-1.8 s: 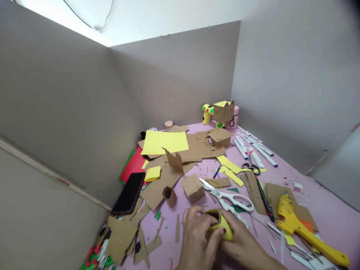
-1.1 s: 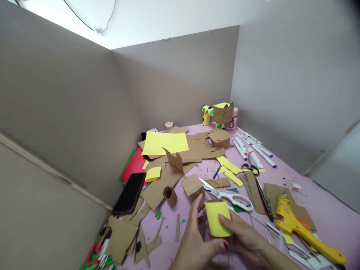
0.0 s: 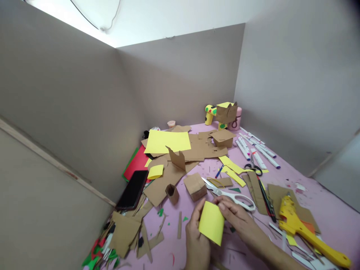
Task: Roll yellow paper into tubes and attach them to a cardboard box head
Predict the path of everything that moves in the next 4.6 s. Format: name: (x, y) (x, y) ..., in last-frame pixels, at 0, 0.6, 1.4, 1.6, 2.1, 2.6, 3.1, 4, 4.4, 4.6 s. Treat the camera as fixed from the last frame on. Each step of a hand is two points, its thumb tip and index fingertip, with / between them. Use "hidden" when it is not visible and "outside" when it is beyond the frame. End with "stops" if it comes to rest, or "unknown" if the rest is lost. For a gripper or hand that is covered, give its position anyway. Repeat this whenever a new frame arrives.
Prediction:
yellow-covered wide cardboard tube: (211, 222) (217, 209) (211, 224) (219, 193) (236, 154) stops
curled yellow paper strip: (155, 172) (155, 172) (155, 172) (155, 172) (155, 172) (157, 170) (146, 183) (169, 208) (171, 210) (176, 216)
narrow brown cardboard tube: (172, 194) (172, 194) (172, 194) (172, 194) (172, 194) (172, 194) (172, 194) (171, 193) (173, 195) (179, 201)
left hand: (210, 219)/(205, 199) (206, 218)/(203, 205) (208, 221)/(210, 209) (204, 223)/(200, 203) (157, 204)/(156, 196) (163, 171)/(151, 163) (143, 180)/(137, 174) (169, 210)/(164, 201) (170, 215)/(162, 202) (181, 222)/(159, 207)
right hand: (218, 203)/(214, 216) (222, 194)/(219, 198) (215, 211)/(218, 224) (225, 184)/(226, 193) (235, 152)/(234, 153) (235, 151)/(236, 149) (204, 179)/(200, 174) (178, 205)/(170, 200) (176, 202)/(174, 206) (182, 212)/(179, 215)

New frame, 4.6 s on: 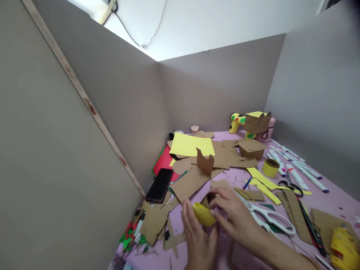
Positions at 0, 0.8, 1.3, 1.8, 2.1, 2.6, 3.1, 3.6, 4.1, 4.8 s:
curled yellow paper strip: (204, 214) (229, 231) (230, 231) (229, 233) (229, 234) (228, 235) (224, 233) (223, 226) (231, 233) (226, 222)
narrow brown cardboard tube: (209, 200) (248, 212) (248, 212) (244, 214) (243, 215) (241, 214) (237, 212) (237, 211) hidden hidden
left hand: (209, 221)/(188, 201) (239, 242)/(221, 211) (232, 243)/(224, 212) (226, 239)/(221, 216) (225, 241)/(221, 217) (224, 242)/(222, 218) (226, 238)/(219, 218) (234, 233)/(212, 212) (236, 234)/(223, 216) (220, 222)/(218, 218)
right hand: (214, 211)/(210, 213) (257, 197)/(255, 204) (258, 198)/(256, 206) (254, 199)/(250, 206) (253, 202)/(251, 208) (250, 202)/(247, 207) (249, 205)/(248, 211) (244, 207)/(246, 215) (235, 209)/(237, 225) (238, 226)/(246, 233)

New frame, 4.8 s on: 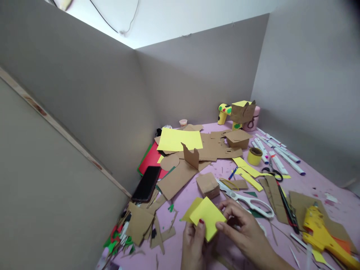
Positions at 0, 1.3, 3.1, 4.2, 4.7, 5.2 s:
curled yellow paper strip: (207, 218) (222, 233) (212, 227) (184, 196) (186, 198) (187, 199)
narrow brown cardboard tube: hidden hidden (215, 217) (184, 193) (186, 194) (187, 195)
left hand: (200, 220)/(201, 214) (211, 240)/(215, 220) (200, 213)/(207, 212) (195, 195)/(187, 188) unknown
right hand: (217, 222)/(226, 227) (215, 231)/(217, 231) (211, 222)/(206, 208) (190, 214)/(187, 193) (179, 204)/(177, 193) (203, 196)/(207, 169)

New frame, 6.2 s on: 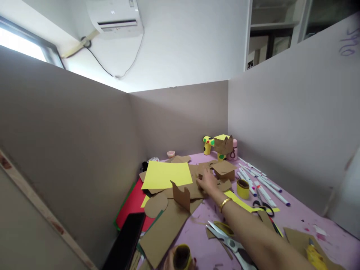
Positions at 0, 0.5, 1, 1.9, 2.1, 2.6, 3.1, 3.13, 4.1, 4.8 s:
curled yellow paper strip: hidden hidden (197, 236) (213, 246) (217, 247) (216, 246) (220, 246) (220, 246) (217, 240) (216, 246)
narrow brown cardboard tube: hidden hidden (197, 230) hidden hidden hidden hidden hidden (205, 240) hidden
right hand: (199, 174)/(201, 169) (213, 197)/(213, 188) (210, 223)/(202, 214) (225, 248)/(221, 252) (224, 243)/(222, 257) (223, 248)/(224, 266) (228, 241)/(223, 254) (228, 241)/(223, 252) (227, 242)/(223, 256) (225, 258)/(213, 251)

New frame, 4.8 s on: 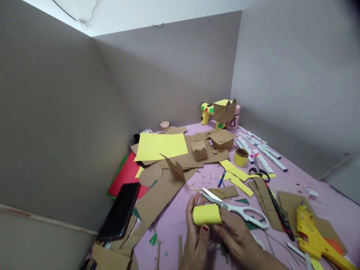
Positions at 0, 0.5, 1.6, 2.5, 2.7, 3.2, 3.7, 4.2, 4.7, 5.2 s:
curled yellow paper strip: (206, 214) (208, 218) (213, 213) (209, 222) (209, 217) (206, 216) (213, 211) (211, 214) (212, 212) (207, 209)
narrow brown cardboard tube: hidden hidden (202, 219) (196, 218) (196, 214) (216, 210) (201, 212) hidden hidden hidden
left hand: (201, 223)/(191, 197) (205, 228)/(200, 213) (206, 227)/(195, 209) unknown
right hand: (215, 225)/(203, 219) (214, 235)/(207, 210) (218, 210)/(211, 212) (217, 223)/(208, 220) (217, 221)/(211, 222) (219, 225)/(216, 225) (222, 212)/(222, 215) (221, 215)/(220, 215) (219, 215)/(216, 212) (220, 214)/(216, 218)

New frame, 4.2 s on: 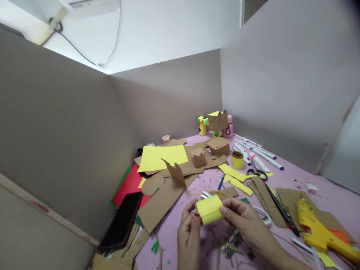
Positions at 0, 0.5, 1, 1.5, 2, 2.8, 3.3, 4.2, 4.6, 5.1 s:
curled yellow paper strip: (210, 209) (210, 207) (207, 206) (208, 203) (206, 208) (204, 204) (207, 206) (213, 206) (214, 204) (213, 203)
narrow brown cardboard tube: hidden hidden hidden hidden (215, 203) (214, 199) (209, 201) (201, 204) (202, 206) (193, 206)
left hand: (197, 212)/(205, 210) (204, 212)/(210, 215) (199, 210)/(202, 212) (203, 214)/(204, 212) (205, 213)/(205, 215) (202, 211)/(202, 211) (200, 209)/(202, 209) (202, 216)/(207, 216) (201, 219)/(208, 220) (184, 211)/(190, 212)
right hand: (218, 206)/(219, 210) (217, 208)/(215, 207) (217, 206)/(215, 213) (218, 201)/(218, 210) (217, 211)/(216, 218) (218, 209)/(211, 214) (220, 207)/(213, 212) (221, 201)/(220, 209) (223, 198)/(218, 201) (220, 203)/(222, 211)

